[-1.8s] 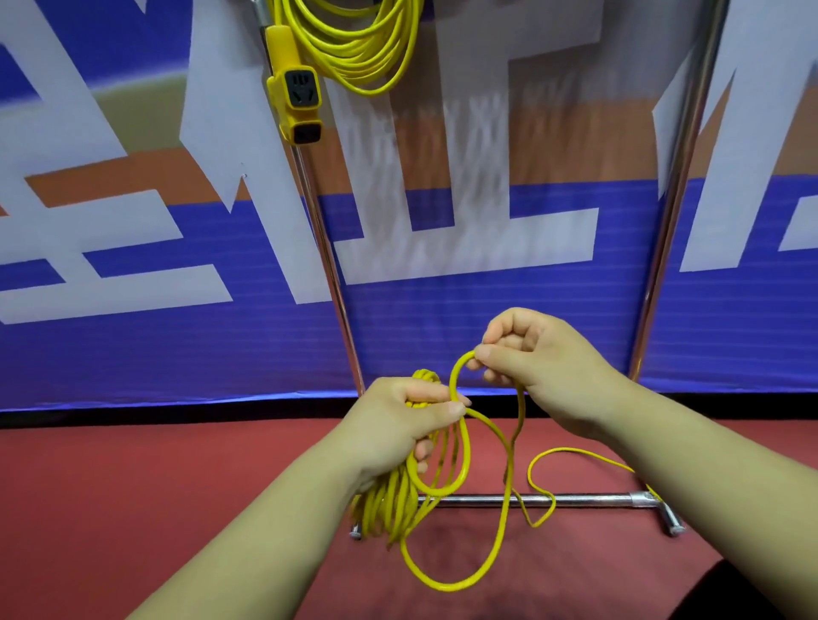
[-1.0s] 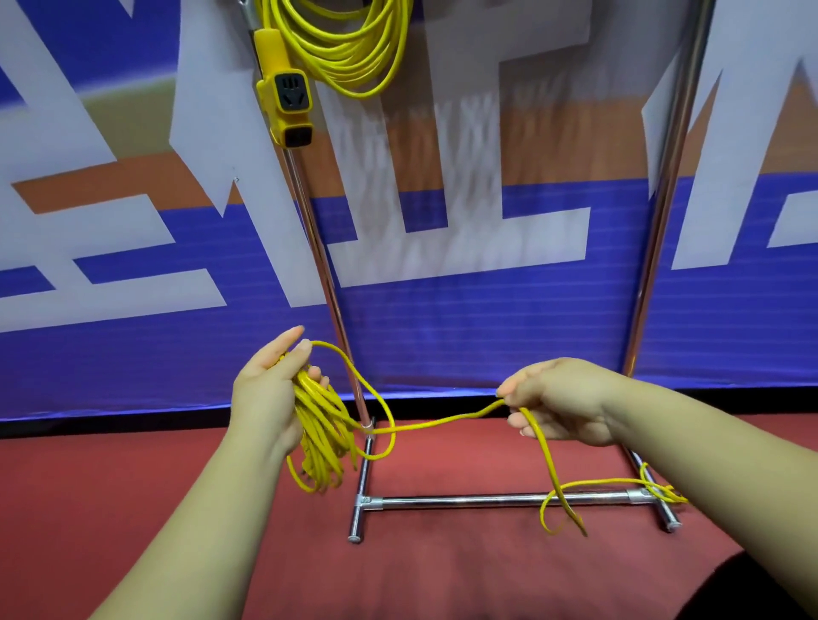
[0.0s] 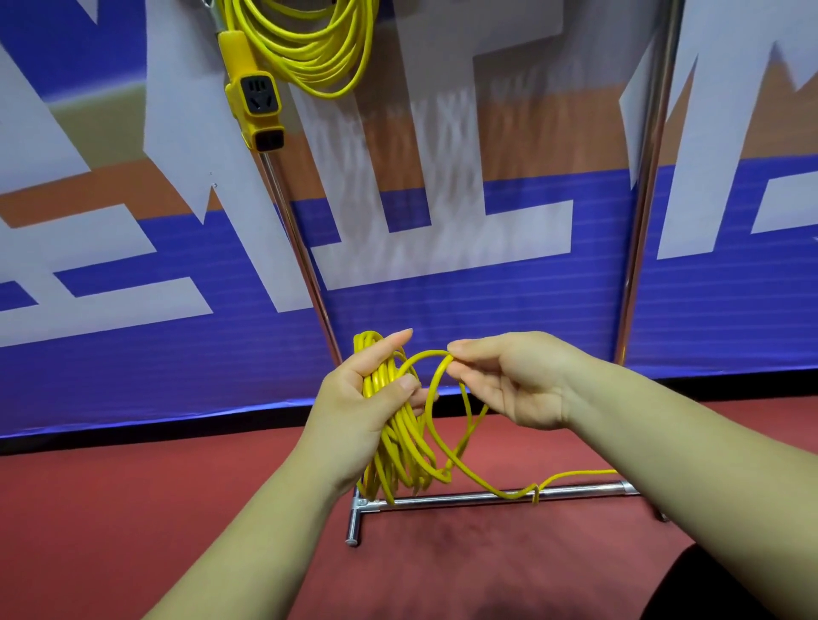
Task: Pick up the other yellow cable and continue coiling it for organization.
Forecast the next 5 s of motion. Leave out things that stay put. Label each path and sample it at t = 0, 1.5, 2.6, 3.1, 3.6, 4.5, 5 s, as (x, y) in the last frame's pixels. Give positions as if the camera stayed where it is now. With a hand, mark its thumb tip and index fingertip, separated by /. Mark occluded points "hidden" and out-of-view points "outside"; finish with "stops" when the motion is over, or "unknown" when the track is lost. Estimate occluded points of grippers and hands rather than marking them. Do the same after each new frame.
yellow extension cable with multi-socket head: (401, 428) (420, 425) (370, 392) (330, 397) (358, 440) (327, 391) (298, 409)
left hand: (415, 378)/(411, 331) (380, 414)/(386, 319) (328, 338)/(316, 298) (288, 336)/(267, 304) (373, 370)/(378, 341) (278, 313)/(299, 312) (258, 341)/(241, 316)
right hand: (447, 352)/(442, 354) (435, 348)/(413, 296) (448, 386)/(477, 330) (449, 446)/(459, 437) (436, 369)/(444, 362) (484, 417)/(486, 403) (456, 433)/(451, 421)

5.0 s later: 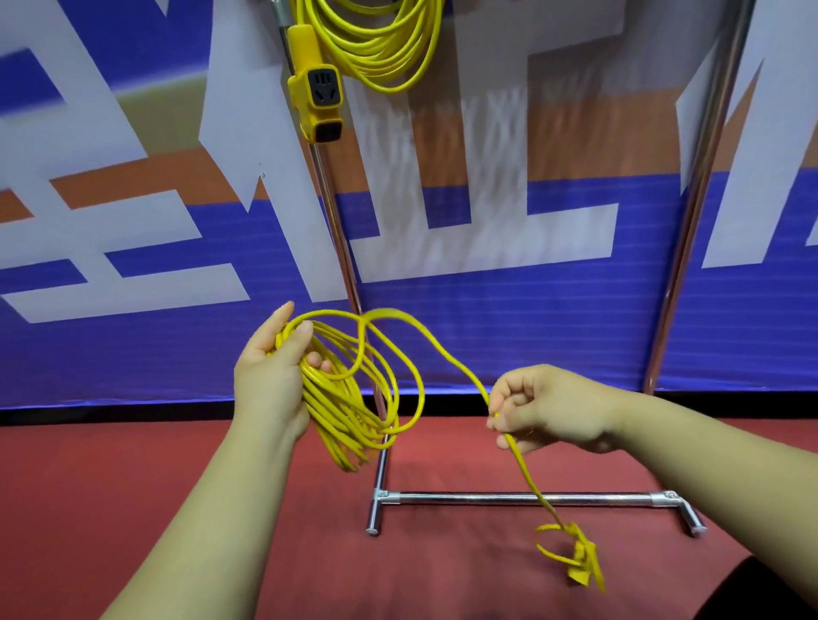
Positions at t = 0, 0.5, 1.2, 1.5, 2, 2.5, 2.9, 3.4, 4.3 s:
yellow extension cable with multi-socket head: (345, 394) (384, 409) (448, 422) (464, 416) (469, 430) (414, 453) (374, 478) (337, 525) (402, 436)
left hand: (310, 326)/(293, 301) (380, 357)/(375, 323) (459, 376)/(448, 329) (475, 371)/(461, 324) (473, 381)/(466, 331) (416, 404)/(413, 370) (371, 434)/(377, 415) (330, 476)/(333, 461) (419, 362)/(421, 357)
right hand: (497, 428)/(494, 416) (498, 372)/(491, 361) (497, 336)/(495, 326) (496, 329)/(494, 324) (505, 348)/(513, 341) (515, 524)/(511, 502) (470, 568)/(468, 534) (449, 584)/(431, 536) (512, 374)/(510, 320)

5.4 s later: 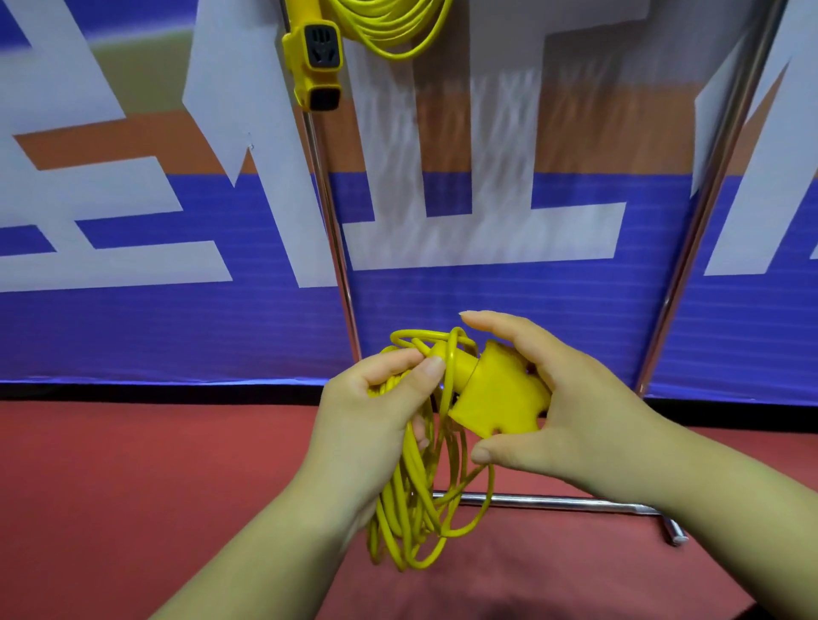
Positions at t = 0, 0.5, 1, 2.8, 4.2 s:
yellow extension cable with multi-socket head: (415, 454) (395, 466) (396, 471) (398, 470) (389, 450)
left hand: (440, 360)/(444, 355) (423, 359)/(437, 363) (429, 363)/(436, 354) (453, 405)/(445, 347) (420, 400)/(406, 365)

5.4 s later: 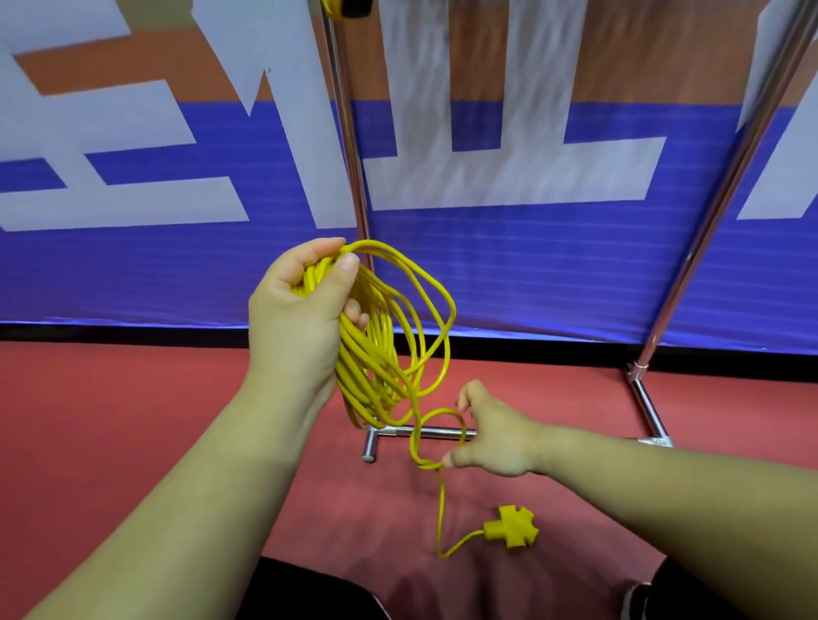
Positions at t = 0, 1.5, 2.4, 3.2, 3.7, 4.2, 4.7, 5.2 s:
yellow extension cable with multi-socket head: (377, 343) (443, 407) (418, 371) (403, 378) (413, 363) (423, 344) (422, 358) (436, 378)
left hand: (352, 259)/(345, 244) (467, 348)/(467, 349) (427, 295)/(435, 290) (421, 325)/(420, 290) (411, 298)/(415, 271) (425, 294)/(433, 279) (432, 312)/(452, 277) (445, 328)/(466, 290)
right hand: (443, 460)/(463, 413) (524, 277)/(510, 274) (486, 383)/(492, 356) (489, 338)/(487, 324) (506, 333)/(504, 308) (474, 362)/(470, 336) (484, 320)/(481, 327) (502, 286)/(501, 279)

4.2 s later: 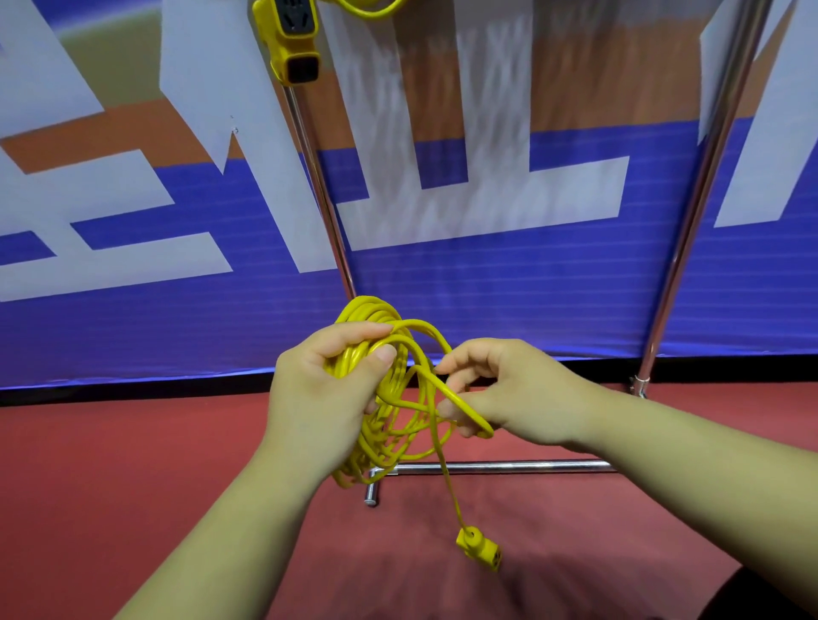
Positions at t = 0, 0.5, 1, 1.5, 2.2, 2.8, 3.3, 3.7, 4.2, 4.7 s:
yellow extension cable with multi-socket head: (390, 399) (390, 414) (404, 435) (409, 437) (424, 433) (466, 454) (436, 418) (431, 412) (404, 435) (466, 458)
left hand: (387, 347)/(392, 333) (397, 365)/(410, 329) (412, 379)/(428, 340) (420, 359)/(427, 344) (441, 359)/(446, 336) (489, 377)/(492, 368) (438, 342)/(446, 343) (424, 333)/(435, 334) (415, 356)/(427, 346) (490, 366)/(494, 379)
right hand: (446, 412)/(441, 384) (452, 366)/(450, 374) (465, 332)/(462, 326) (468, 354)/(456, 339) (462, 320)/(465, 285) (448, 315)/(459, 298) (499, 376)/(494, 359) (459, 381)/(466, 361) (473, 287)/(502, 268) (448, 293)/(463, 274)

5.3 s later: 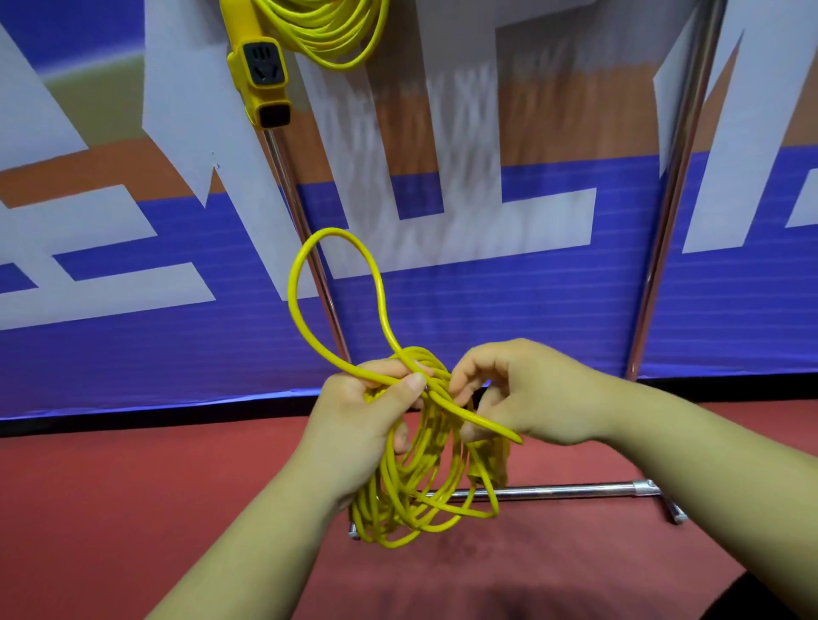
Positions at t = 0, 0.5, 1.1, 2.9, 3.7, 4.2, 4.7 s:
yellow extension cable with multi-socket head: (422, 454) (393, 465) (387, 458) (425, 504) (434, 506) (445, 507) (443, 496)
left hand: (417, 375)/(432, 384) (393, 381)/(409, 364) (391, 389)/(407, 380) (459, 466)/(495, 431) unknown
right hand: (464, 434)/(456, 399) (457, 350)/(475, 322) (478, 338)/(481, 322) (487, 341)/(474, 329) (495, 339)/(492, 327) (503, 297)/(511, 287) (538, 261)/(555, 257)

